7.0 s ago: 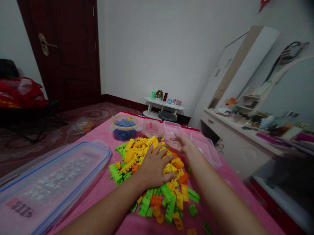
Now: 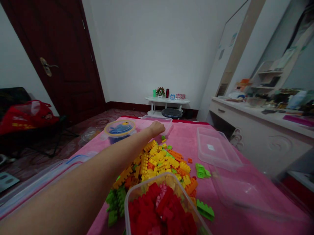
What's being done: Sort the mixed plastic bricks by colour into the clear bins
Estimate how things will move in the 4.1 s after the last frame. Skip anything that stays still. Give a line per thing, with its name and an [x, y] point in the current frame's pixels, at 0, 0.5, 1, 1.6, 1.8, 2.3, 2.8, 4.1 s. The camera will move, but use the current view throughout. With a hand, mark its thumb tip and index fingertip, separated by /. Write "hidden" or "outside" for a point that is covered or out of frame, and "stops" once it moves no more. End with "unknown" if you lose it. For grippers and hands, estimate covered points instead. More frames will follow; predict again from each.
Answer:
deep clear rectangular bin: hidden hidden [136, 223] [136, 165] [137, 166] [160, 147] [145, 80] [115, 96]
small clear rectangular bin: [155, 125] [161, 131] [158, 134] stops
bunch of red bricks: hidden hidden [137, 217] [136, 165] [138, 167] [143, 174] stops
small red brick: hidden hidden hidden [186, 139] [186, 139] [186, 139] [186, 139] [154, 133]
left hand: [160, 132]/[161, 132] [166, 139]/[166, 137] [149, 119]/[159, 139] [141, 131]/[143, 141] [146, 136]/[145, 140] [147, 116]/[148, 116] [115, 91]/[125, 91] [99, 110]/[111, 111]

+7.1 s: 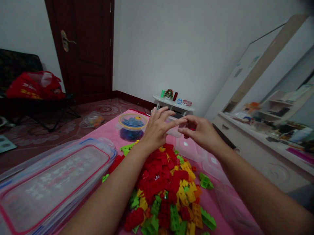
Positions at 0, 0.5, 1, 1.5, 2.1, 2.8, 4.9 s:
deep clear rectangular bin: [173, 125] [159, 129] [158, 132] [159, 131] [172, 140] stops
left hand: [166, 128]/[184, 118] [156, 103]/[160, 96] [154, 99]/[159, 93] [158, 97]/[162, 91] [155, 104]/[158, 99] [129, 120]/[124, 120] unknown
right hand: [177, 130]/[178, 126] [164, 125]/[163, 121] [163, 134]/[162, 134] [168, 140]/[164, 140] [217, 135]/[211, 129] [227, 139]/[222, 134] unknown

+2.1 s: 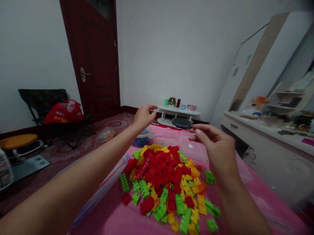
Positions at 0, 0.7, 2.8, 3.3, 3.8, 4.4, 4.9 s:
round clear tub: [142, 139] [141, 137] hidden [151, 127] [198, 137] [198, 146] [191, 147]
round lid with yellow rim: [144, 131] [144, 131] hidden [238, 173] stops
bunch of blue bricks: [142, 140] [141, 138] hidden [151, 125] [197, 136] [193, 157] [189, 162]
left hand: [154, 113]/[156, 109] [136, 129]/[132, 129] unknown
right hand: [196, 129]/[193, 126] [202, 131]/[200, 128] unknown

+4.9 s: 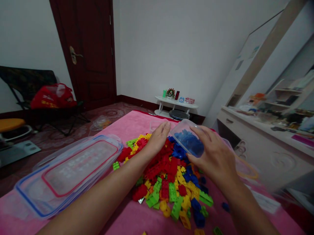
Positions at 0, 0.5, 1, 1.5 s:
round clear tub: [189, 138] [192, 133] [175, 118] [134, 119]
bunch of blue bricks: [186, 153] [186, 164] stops
left hand: [170, 123]/[172, 123] [172, 134]/[171, 118] [154, 107]/[156, 109] [127, 122]/[126, 123]
right hand: [192, 150]/[192, 128] [194, 147]/[200, 120] [197, 144]/[218, 113] [209, 138]/[219, 118]

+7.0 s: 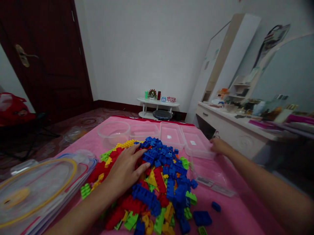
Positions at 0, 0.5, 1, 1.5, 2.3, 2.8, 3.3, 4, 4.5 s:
clear rectangular bin with long label: [211, 176] [211, 176] [226, 173] [202, 167] [202, 167] [202, 167] [202, 167] [196, 163] [221, 169]
bunch of blue bricks: [164, 163] [164, 163] [164, 163] [164, 163] [163, 168] [154, 168] [156, 170] [159, 174] [159, 174]
left hand: [148, 163]/[146, 151] [148, 164]/[147, 150] [148, 164]/[147, 150] [148, 165]/[147, 151] [146, 164]/[146, 155] [129, 144]/[131, 141] [129, 146]/[130, 140] [124, 152]/[127, 147] [126, 146]/[128, 141]
right hand: [212, 149]/[209, 147] [211, 152]/[213, 146] [240, 168]/[234, 165] [222, 153]/[225, 148] [181, 196]/[178, 173] [150, 155]/[154, 145] unknown

